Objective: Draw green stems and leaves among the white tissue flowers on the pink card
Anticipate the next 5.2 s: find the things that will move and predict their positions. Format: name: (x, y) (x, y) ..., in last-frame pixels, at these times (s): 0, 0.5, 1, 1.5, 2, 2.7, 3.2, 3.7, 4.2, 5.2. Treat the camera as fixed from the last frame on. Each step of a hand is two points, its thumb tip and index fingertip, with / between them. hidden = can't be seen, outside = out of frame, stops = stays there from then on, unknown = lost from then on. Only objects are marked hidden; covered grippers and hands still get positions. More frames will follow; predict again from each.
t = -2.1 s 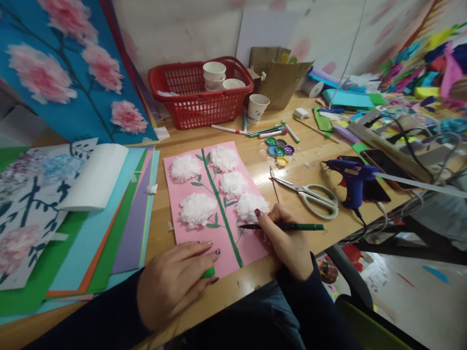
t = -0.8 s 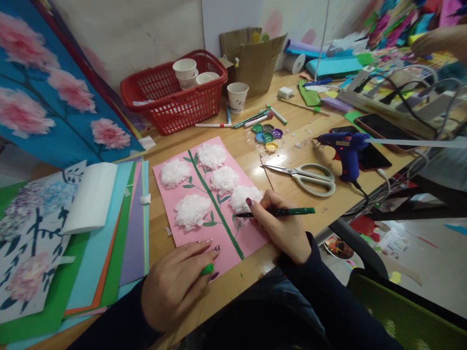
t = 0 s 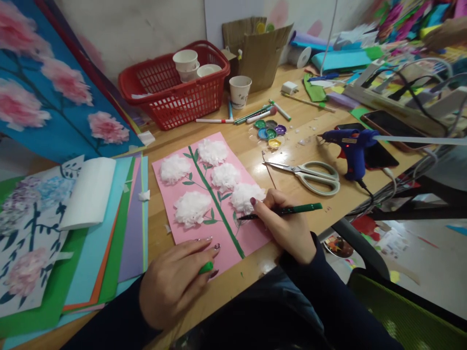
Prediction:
dark green marker cap: (310, 207) (309, 206) (306, 208) (307, 207) (308, 205) (310, 207) (310, 208) (310, 206) (312, 209) (302, 202)
left hand: (204, 270)/(215, 253) (205, 270)/(216, 252) (206, 270)/(216, 254) (207, 271)/(215, 255) (205, 270)/(215, 254) (206, 269)/(215, 254) (206, 269)/(216, 254) (206, 270)/(216, 254) (207, 270)/(215, 254) (202, 253)/(213, 247)
right hand: (254, 200)/(274, 219) (252, 200)/(271, 218) (251, 201)/(271, 219) (252, 201)/(273, 219) (254, 204)/(273, 219) (255, 201)/(272, 219) (253, 199)/(272, 217) (253, 199)/(271, 218) (251, 206)/(259, 211) (246, 208)/(262, 217)

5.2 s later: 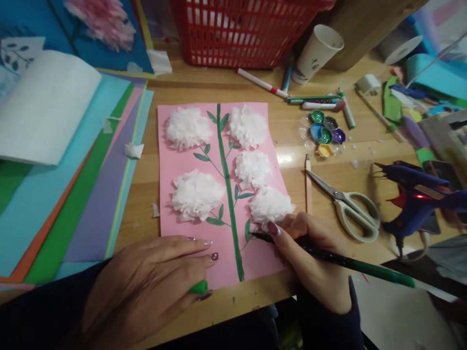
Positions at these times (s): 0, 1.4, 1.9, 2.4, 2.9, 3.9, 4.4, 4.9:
black and green dual-tip marker: (328, 257) (329, 256) (330, 256) (333, 258) (338, 256) (392, 280) (404, 287) (394, 281)
light green marker cap: (198, 287) (198, 287) (198, 286) (198, 287) (197, 288) (249, 238) (252, 231) hidden
dark green marker cap: (387, 275) (384, 273) (387, 275) (389, 268) (401, 268) (443, 330) (445, 328) (430, 316)
left hand: (201, 282)/(214, 265) (188, 274)/(213, 264) (189, 276)/(212, 265) (189, 275)/(212, 264) (191, 283)/(212, 268) (251, 252)/(250, 265) (255, 242)/(249, 254) (314, 264)/(270, 259)
right hand: (272, 226)/(292, 251) (270, 230)/(289, 254) (272, 229)/(291, 253) (272, 232)/(295, 258) (285, 225)/(307, 257) (370, 226)/(340, 236) (392, 236)/(354, 246) (385, 236)/(348, 241)

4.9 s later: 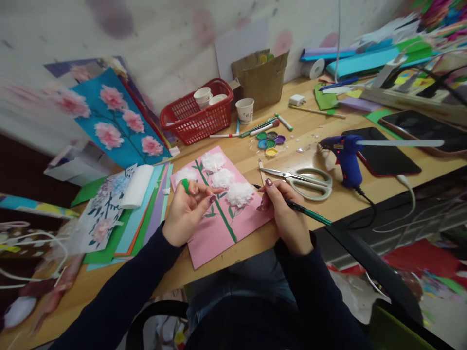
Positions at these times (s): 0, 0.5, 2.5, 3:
black and green dual-tip marker: (292, 205) (272, 235) (265, 216) (288, 211)
light green marker cap: (185, 184) (190, 205) (138, 255) (209, 241)
dark green marker cap: (319, 218) (297, 267) (300, 247) (318, 228)
left hand: (213, 196)/(193, 195) (229, 210)/(205, 213) (153, 252)/(135, 269) (221, 266)/(208, 231)
right hand: (265, 181)/(260, 192) (237, 235)/(237, 222) (250, 194)/(240, 199) (245, 189)/(260, 193)

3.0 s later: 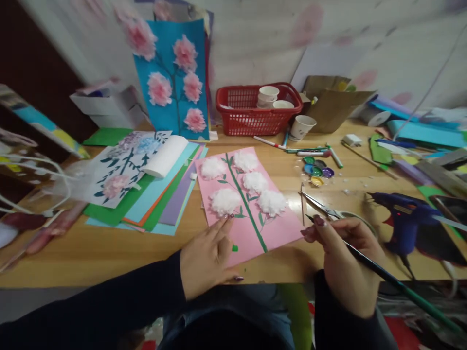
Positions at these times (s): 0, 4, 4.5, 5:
pink card with white tissue flowers: (245, 202) (243, 190) stops
black and green dual-tip marker: (378, 269) (323, 228) (325, 228) (329, 230)
dark green marker cap: (436, 313) (345, 231) (347, 233) (353, 235)
right hand: (316, 218)/(328, 229) (287, 220)/(287, 217) stops

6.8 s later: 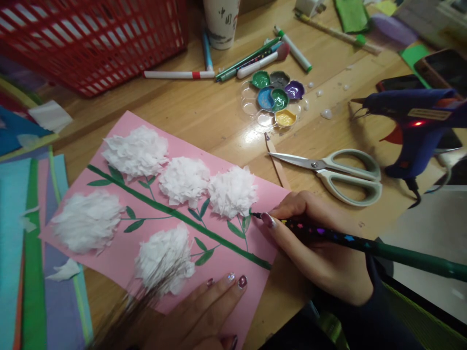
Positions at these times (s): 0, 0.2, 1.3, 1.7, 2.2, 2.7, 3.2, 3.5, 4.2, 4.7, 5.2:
black and green dual-tip marker: (355, 242) (355, 240) (354, 247) (351, 241) (348, 242) (346, 238) (345, 239) (359, 235) hidden hidden hidden
dark green marker cap: (425, 262) (424, 257) (422, 262) (416, 255) (411, 253) (407, 247) (407, 251) (455, 248) hidden hidden hidden
left hand: (214, 331)/outside (215, 334)/outside (217, 329)/outside (219, 329)/outside (220, 332)/outside (221, 329)/(218, 345) (223, 330)/(231, 333) (227, 327)/(235, 315) unknown
right hand: (268, 224)/(275, 230) (267, 226)/(273, 232) (264, 233)/(269, 241) (266, 228)/(271, 235) (262, 231)/(268, 236) (267, 229)/(276, 237) (264, 227)/(269, 232) (272, 224)/(284, 235) unknown

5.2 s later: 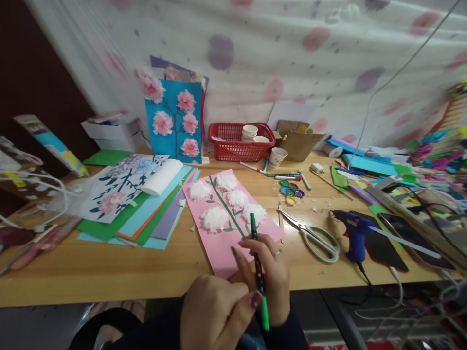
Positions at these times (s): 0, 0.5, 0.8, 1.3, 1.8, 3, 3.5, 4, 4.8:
black and green dual-tip marker: (259, 270) (327, 259) (298, 222) (281, 220) (279, 219) (284, 216) (286, 217) (280, 218) (286, 218)
light green marker cap: (265, 314) (361, 263) (323, 221) (301, 214) (296, 213) (301, 211) (304, 211) (297, 212) (303, 213)
dark green marker cap: (253, 225) (228, 256) (233, 266) (230, 260) (230, 262) stops
left hand: (251, 287)/(236, 319) (235, 254)/(222, 270) (239, 273)/(233, 266) (236, 256)/(235, 261) (235, 259)/(233, 263) stops
right hand: (246, 252)/(242, 249) (307, 241)/(297, 236) (265, 211)/(276, 224) (260, 216)/(269, 226) (257, 217)/(265, 226) (263, 213)/(270, 223) (265, 214)/(272, 223) (259, 215)/(267, 224) (265, 214)/(271, 222)

